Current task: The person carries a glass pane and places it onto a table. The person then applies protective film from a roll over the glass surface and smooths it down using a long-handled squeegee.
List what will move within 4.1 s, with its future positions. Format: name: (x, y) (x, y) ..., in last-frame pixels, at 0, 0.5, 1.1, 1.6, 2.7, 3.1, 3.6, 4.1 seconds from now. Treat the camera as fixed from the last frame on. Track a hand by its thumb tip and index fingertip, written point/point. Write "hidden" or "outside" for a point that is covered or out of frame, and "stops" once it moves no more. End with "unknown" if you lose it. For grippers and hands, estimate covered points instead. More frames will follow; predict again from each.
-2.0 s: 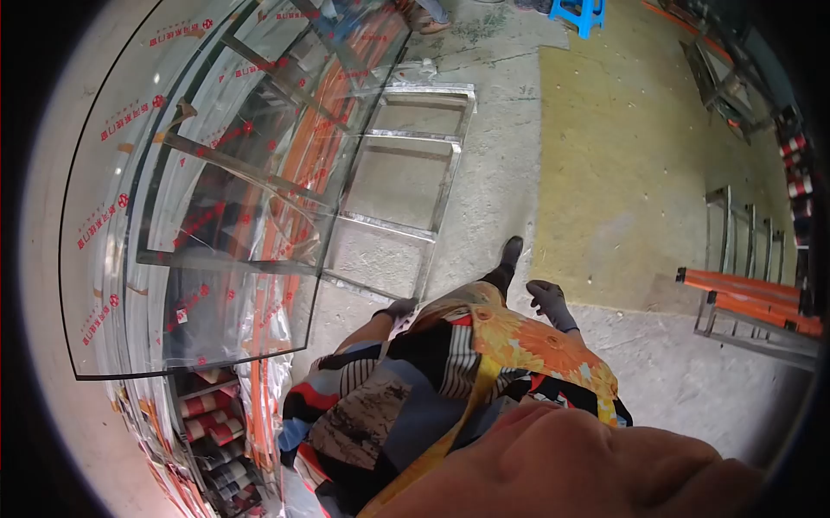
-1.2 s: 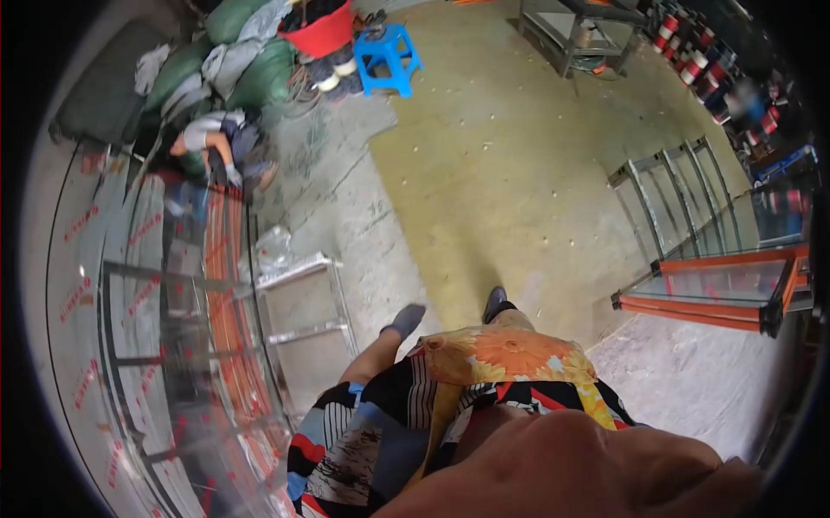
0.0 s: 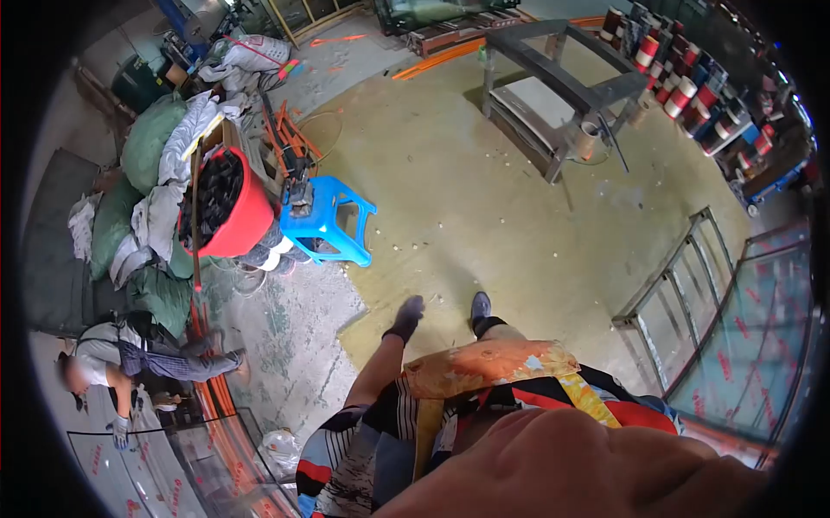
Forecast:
left hand: (416, 305)/(418, 307) (377, 301)/(385, 307) (373, 99)/(375, 105) (359, 119)/(359, 124) (340, 36)/(341, 42) (314, 60)/(317, 61) (312, 34)/(313, 39) (325, 38)/(325, 40)
right hand: (545, 358)/(544, 360) (481, 180)/(483, 186) (490, 151)/(492, 157) (441, 72)/(444, 76) (389, 30)/(389, 33) (377, 19)/(378, 21) (371, 16)/(372, 19) (360, 0)/(363, 3)

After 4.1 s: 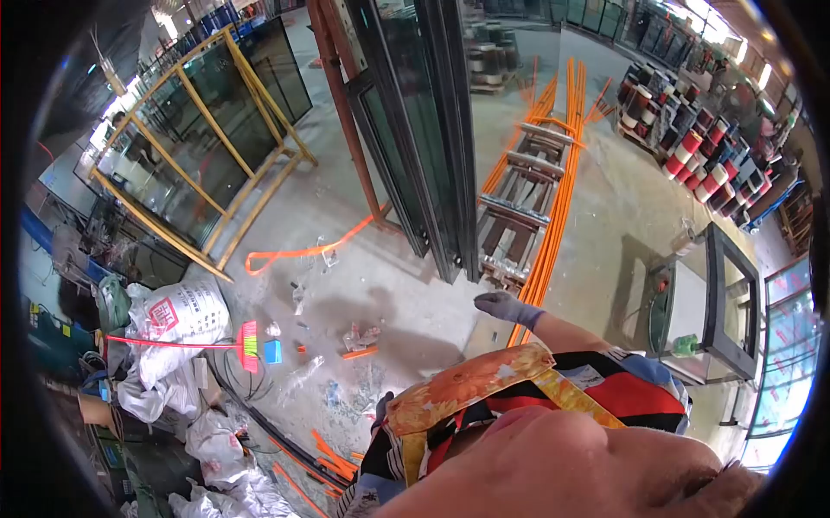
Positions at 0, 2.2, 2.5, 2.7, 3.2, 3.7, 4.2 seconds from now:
large black-edged glass pane: (506, 117) hidden hidden (501, 97) (489, 99) (489, 113) (478, 114)

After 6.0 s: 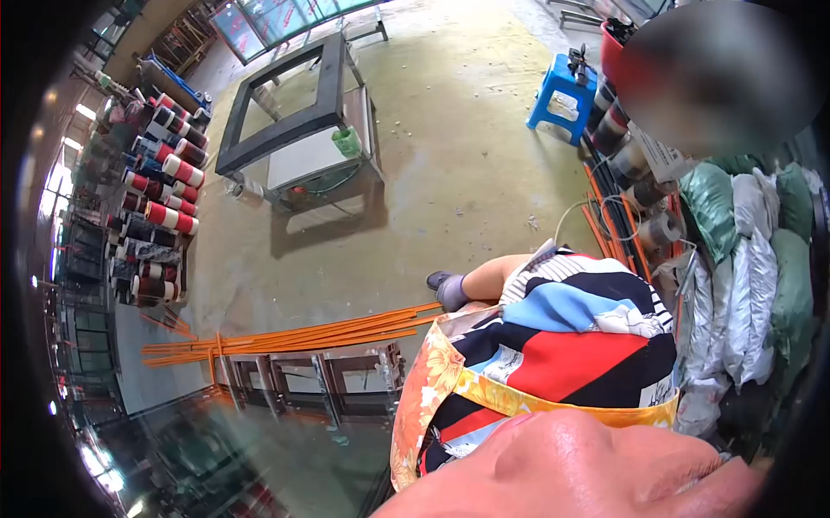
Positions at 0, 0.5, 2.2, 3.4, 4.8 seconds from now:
large black-edged glass pane: (259, 460) (256, 472) outside outside outside
left hand: (220, 515)/outside (222, 506)/(200, 513) outside outside outside
right hand: (446, 308)/(444, 300) (421, 342)/(420, 334) unknown

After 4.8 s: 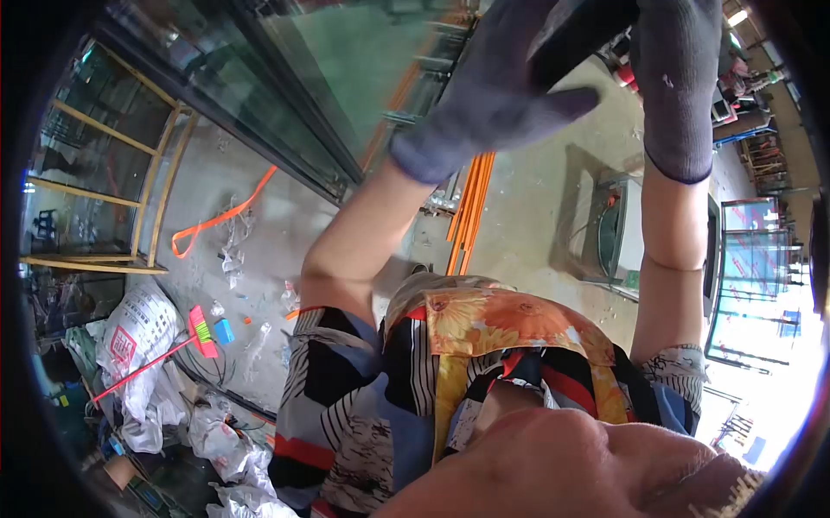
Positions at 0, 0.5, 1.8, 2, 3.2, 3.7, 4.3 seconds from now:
large black-edged glass pane: (434, 52) (554, 128) (651, 226) (673, 247) (701, 301) (700, 314) (696, 336)
left hand: (575, 73)/outside (461, 183)/(476, 185) (548, 266)/(558, 273) (581, 284)/(589, 294) (648, 365)/(651, 368) (646, 380)/(643, 384) (603, 423)/(598, 422)
right hand: outside (748, 166)/(744, 155) (689, 317)/(690, 309) (691, 336)/(691, 332) (698, 378)/(697, 376) (691, 373)/(687, 377) (669, 375)/(665, 380)

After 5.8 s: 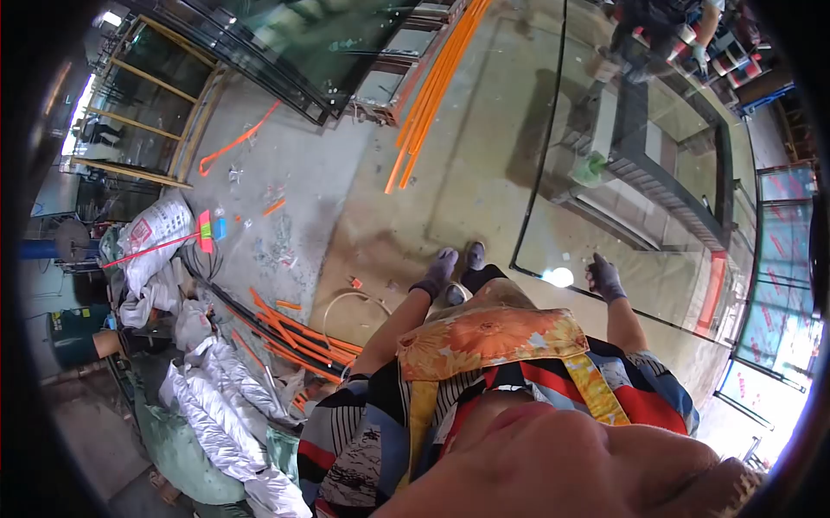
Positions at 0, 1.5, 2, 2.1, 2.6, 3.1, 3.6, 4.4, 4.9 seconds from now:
large black-edged glass pane: (635, 181) (627, 108) (620, 79) (622, 79) (618, 59) (623, 68) (645, 119) (640, 171) (623, 167)
left hand: (455, 261)/(453, 259) (484, 37)/(484, 41) outside outside outside (594, 1)/outside (535, 15)/(534, 21) (521, 175)/(523, 171) (496, 227)/(509, 198)
right hand: (597, 252)/(589, 267) (587, 108)/(575, 106) (594, 30)/(586, 31) (594, 23)/(586, 24) (597, 21)/(588, 20) (598, 22)/(590, 21) (580, 154)/(566, 146) (603, 290)/(591, 297) (588, 262)/(575, 264)

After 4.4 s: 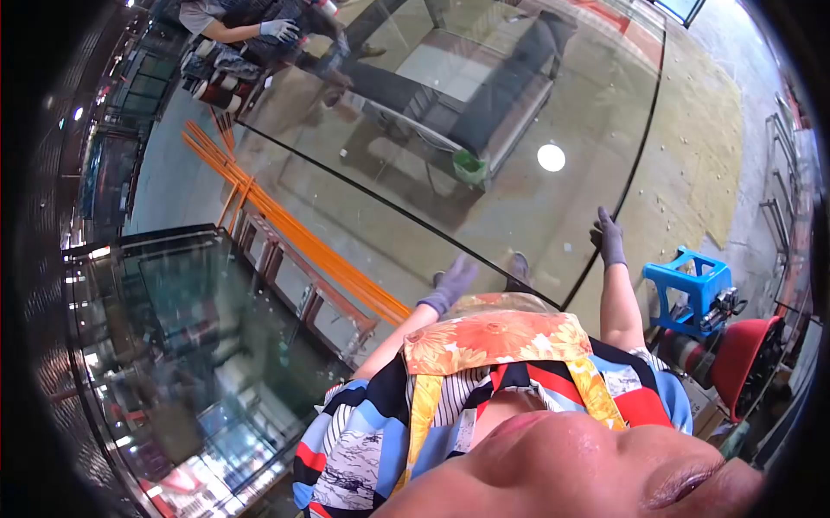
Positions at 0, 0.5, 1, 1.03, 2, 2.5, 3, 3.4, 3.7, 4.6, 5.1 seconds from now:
large black-edged glass pane: (473, 104) (461, 121) (465, 108) (465, 105) (475, 95) stops
left hand: (469, 271)/(463, 260) (516, 318)/(491, 296) (544, 268)/(513, 266) (542, 268)/(512, 267) (589, 192)/(556, 192) (559, 177)/(559, 181) (528, 184)/(537, 187) (540, 191)/(543, 192) (532, 227)/(536, 222) (550, 185)/(558, 182) (549, 179)/(560, 178)
right hand: (601, 208)/(603, 217) (572, 222)/(569, 235) (625, 194)/(621, 185) (630, 186)/(624, 171) (617, 107)/(603, 80) (616, 107)/(603, 79) (621, 122)/(607, 87) (617, 117)/(601, 83) (618, 114)/(604, 83) (628, 106)/(609, 84) (623, 107)/(608, 89)

